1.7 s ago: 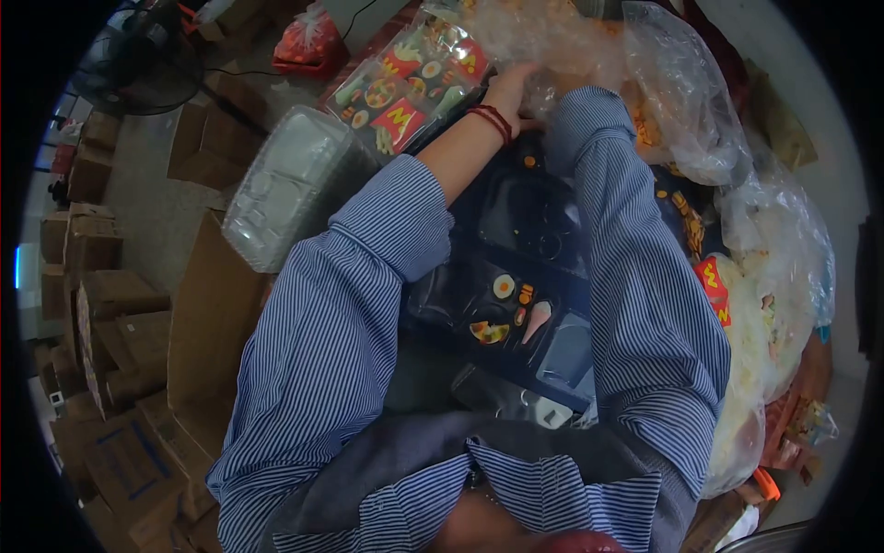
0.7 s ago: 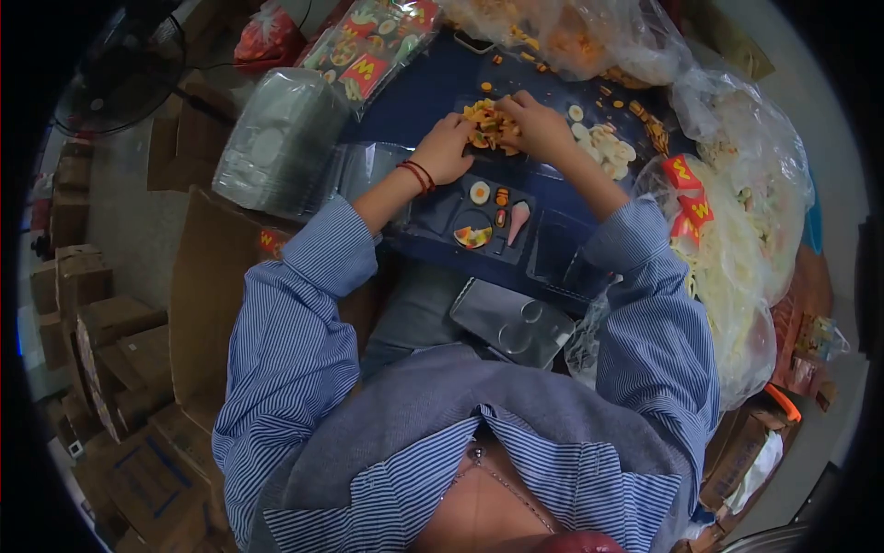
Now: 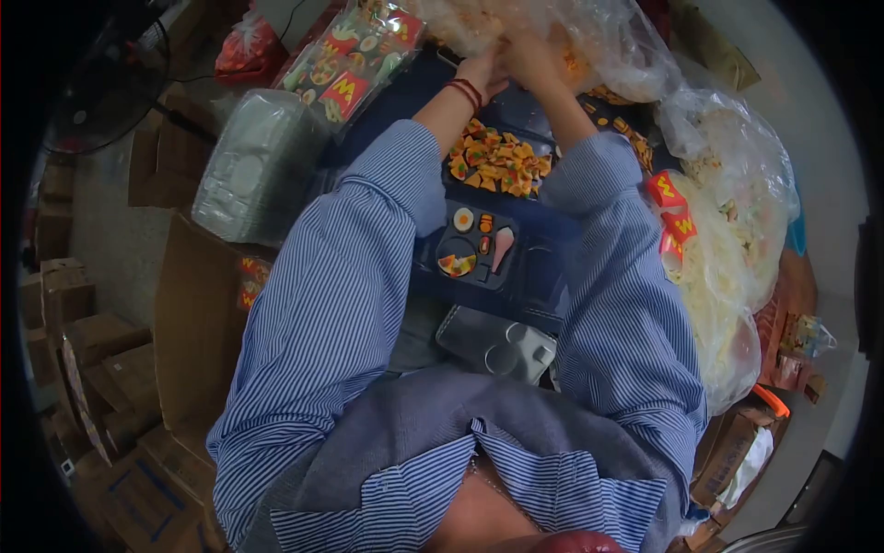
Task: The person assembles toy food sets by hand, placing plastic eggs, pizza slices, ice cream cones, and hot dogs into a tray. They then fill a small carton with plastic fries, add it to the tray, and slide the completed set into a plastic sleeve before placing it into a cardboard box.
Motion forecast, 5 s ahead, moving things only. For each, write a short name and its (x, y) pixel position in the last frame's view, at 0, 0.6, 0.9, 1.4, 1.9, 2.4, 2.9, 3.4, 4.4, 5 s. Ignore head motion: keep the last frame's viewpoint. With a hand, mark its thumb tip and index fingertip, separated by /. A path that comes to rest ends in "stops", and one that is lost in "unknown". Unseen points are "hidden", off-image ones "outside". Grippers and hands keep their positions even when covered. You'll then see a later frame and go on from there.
plastic bag of toy pizza slices: (477, 25) (478, 27) (474, 28) (478, 36) (474, 36) (472, 8) (463, 6) (482, 17) stops
left hand: (501, 50)/(499, 56) (487, 68)/(498, 53) (468, 59)/(464, 63) (464, 54)/(460, 62) (465, 180)/(475, 132) (482, 47)/(480, 53) (460, 23)/(464, 25) (453, 180)/(444, 139) (493, 85)/(489, 77) (740, 398)/(732, 390)
right hand: (498, 40)/(502, 36) (503, 30)/(506, 30) (486, 50)/(491, 56) (498, 99)/(502, 111) (499, 135)/(491, 135) (459, 27)/(458, 21) (476, 74)/(476, 66) (492, 111)/(491, 98) (526, 93)/(530, 85) (532, 108)/(534, 102)

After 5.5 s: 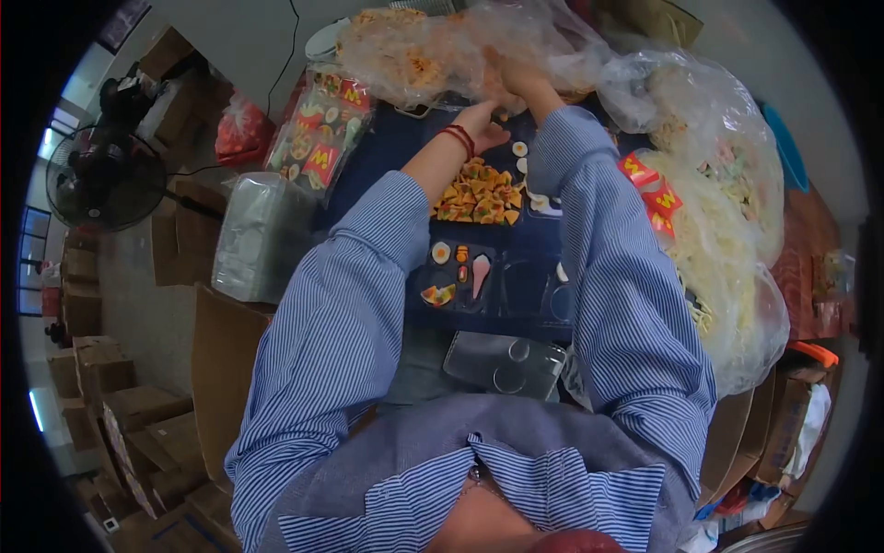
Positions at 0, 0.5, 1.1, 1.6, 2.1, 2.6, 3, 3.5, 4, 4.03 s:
plastic bag of orange toy pieces: (518, 53) (522, 65) (520, 56) (523, 63) (519, 58) (513, 70) stops
handful of orange toy pieces: hidden hidden (471, 77) (471, 124) (471, 124) (471, 124) hidden hidden hidden hidden
handful of orange toy pieces: hidden hidden hidden hidden hidden (486, 56) (457, 124) (472, 131) hidden hidden
left hand: (497, 96)/(492, 113) (473, 56)/(482, 59) (460, 80)/(463, 87) (438, 126)/(433, 110) (417, 129)/(420, 117) (447, 123)/(444, 115) (438, 125)/(438, 109) (455, 101)/(449, 96) (470, 86)/(456, 74) (470, 86)/(456, 78)
right hand: (489, 72)/(496, 64) (464, 96)/(460, 85) (464, 105)/(455, 90) (478, 75)/(476, 63) (433, 78)/(434, 72) (464, 79)/(465, 73) (455, 120)/(453, 116) (515, 143)/(515, 135) (531, 147)/(522, 139) (538, 154)/(528, 147)

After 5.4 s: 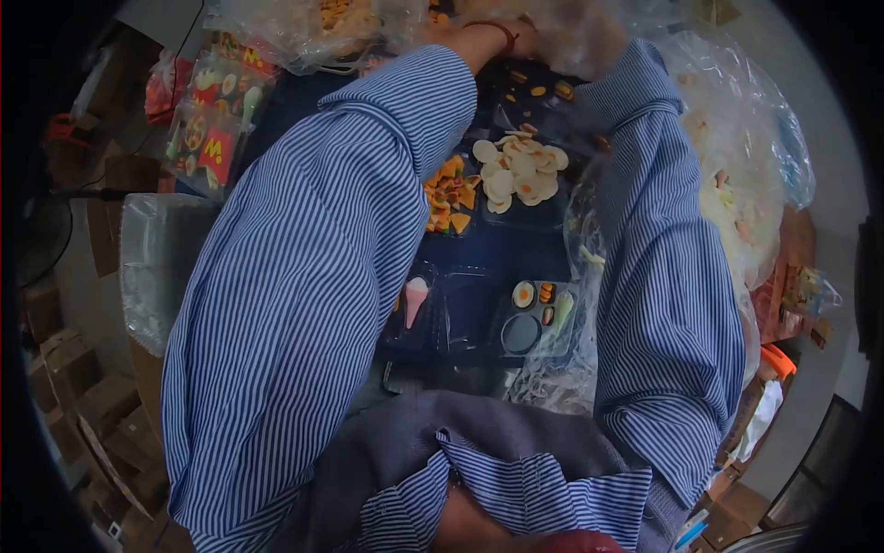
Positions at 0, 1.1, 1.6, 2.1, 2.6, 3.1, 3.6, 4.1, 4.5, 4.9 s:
clear tray with pink ice cream cone: (401, 307) (401, 307) (401, 307) (401, 307) (401, 307) (401, 307) (401, 307) (401, 307) (401, 307) (365, 307)
plastic bag of toy fries: (725, 283) (725, 283) (725, 283) (725, 283) (725, 283) (664, 336) (662, 327) stops
plastic bag of toy hot dogs: (559, 25) (587, 79) (587, 79) (587, 79) (587, 79) (587, 79) (587, 79) hidden hidden hidden
clear tray of toy eggs: (521, 176) (521, 176) (521, 176) (521, 176) (537, 189) (537, 189) (518, 164) stops
left hand: (546, 52)/(538, 42) (527, 112)/(519, 103) (520, 135)/(525, 129) (521, 138)/(527, 138) (522, 224)/(550, 177) (511, 204)/(546, 186) (516, 136)/(508, 124) (523, 173)/(529, 165) (357, 335)/(351, 302) (416, 343)/(408, 286)
right hand: (552, 24)/(552, 13) (539, 97)/(534, 72) (587, 138)/(586, 132) (605, 136)/(595, 142) (600, 218)/(594, 199) (671, 249)/(669, 246) (525, 218)/(532, 191) (632, 281)/(626, 267) (606, 465)/(609, 462) (475, 348)/(472, 330)

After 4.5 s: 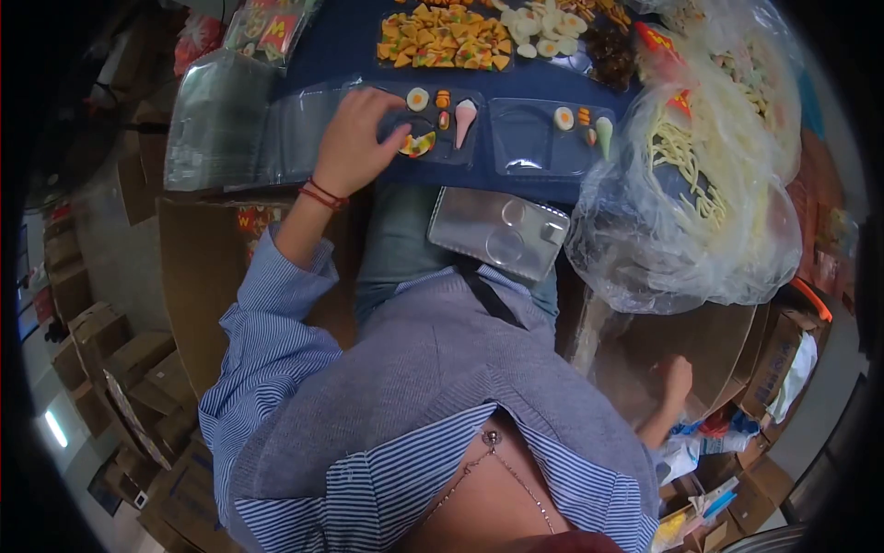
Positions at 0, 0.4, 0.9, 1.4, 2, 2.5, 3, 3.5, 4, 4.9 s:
toy pizza slice: hidden hidden hidden hidden (411, 31) (389, 125) (394, 129) (398, 132) hidden hidden
toy pizza slice: hidden hidden hidden (468, 52) (457, 69) (418, 119) (411, 126) (412, 122) hidden hidden
toy pizza slice: hidden hidden hidden hidden hidden hidden hidden (460, 54) (401, 121) (411, 126)
left hand: (409, 129)/(407, 98) (465, 163)/(458, 93) (406, 154)/(381, 100) (416, 61)/(409, 46) (427, 47)/(426, 43) (384, 119)/(382, 113) (393, 130)/(394, 122) (392, 140)/(393, 134) (387, 146)/(393, 137) (394, 143)/(403, 128)
right hand: (666, 348)/(669, 345) (524, 164)/(520, 135) (585, 140)/(581, 127) (473, 60)/(470, 51) (466, 69)/(461, 62) (423, 121)/(422, 115) (413, 120)/(413, 116) (460, 50)/(458, 41) (401, 118)/(401, 113) (450, 146)/(421, 129)

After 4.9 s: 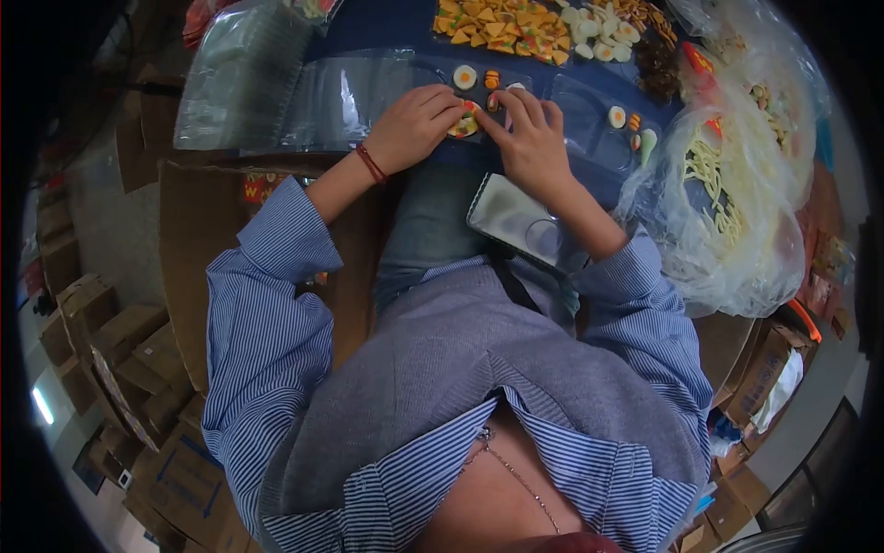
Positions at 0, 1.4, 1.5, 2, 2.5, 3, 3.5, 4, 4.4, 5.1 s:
tiny brown toy bottle: hidden hidden hidden hidden hidden hidden hidden (647, 73) (643, 160) (644, 173)
left hand: (448, 121)/(462, 108) (604, 155)/(615, 136) (575, 150)/(583, 136) (486, 131)/(493, 116) (486, 150)/(501, 135) (492, 154)/(510, 136) (500, 161)/(517, 136) (587, 151)/(601, 128) (617, 169)/(631, 151) (615, 176)/(636, 168)
right hand: (509, 133)/(482, 111) (655, 80)/(658, 74) (658, 79)/(662, 78) (528, 126)/(519, 112) (530, 140)/(523, 127) (527, 132)/(518, 123) (648, 85)/(649, 82) (642, 71)/(648, 72) (642, 164)/(645, 161) (645, 190)/(645, 176)

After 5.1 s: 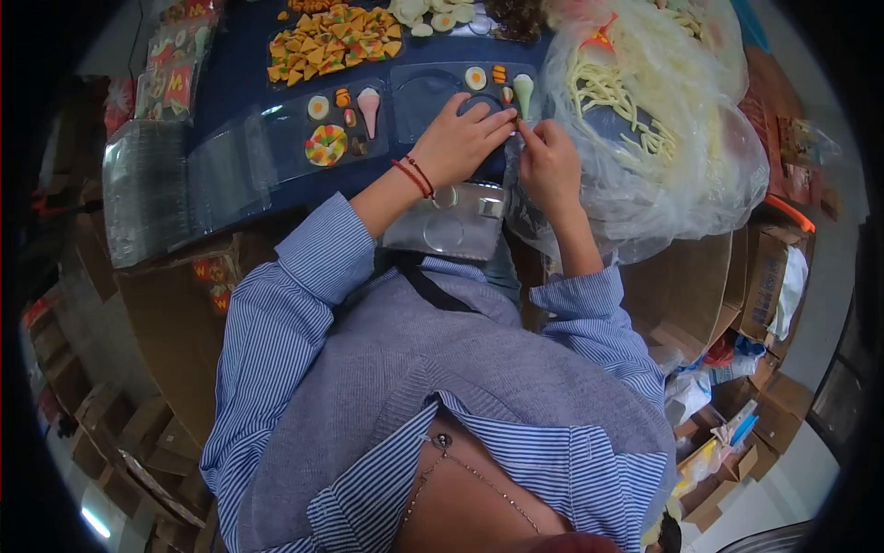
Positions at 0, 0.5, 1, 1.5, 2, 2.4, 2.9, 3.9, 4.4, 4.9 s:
toy pizza slice: hidden hidden hidden (422, 37) (473, 116) (479, 121) (472, 115) (467, 123) stops
toy pizza slice: hidden hidden hidden (554, 127) (488, 118) (491, 122) (486, 117) (480, 125) stops
toy pizza slice: hidden hidden hidden hidden hidden hidden hidden (390, 31) (489, 114) (487, 120)
toy pizza slice: hidden hidden hidden hidden hidden hidden hidden (374, 20) (465, 99) (466, 113)
left hand: (486, 141)/(508, 123) (494, 144)/(510, 126) (409, 75)/(408, 67) (412, 30)/(418, 30) (464, 124)/(471, 110) (475, 119)/(482, 111) (463, 131)/(466, 117) (366, 38)/(368, 31) (470, 106)/(461, 99) (454, 111)/(463, 102)
right hand: (527, 142)/(520, 127) (415, 45)/(412, 44) (437, 46)/(433, 37) (560, 115)/(551, 115) (501, 131)/(499, 122) (594, 283)/(601, 282) (512, 142)/(498, 124) (402, 37)/(397, 24) (492, 113)/(496, 107) (584, 184)/(593, 198)

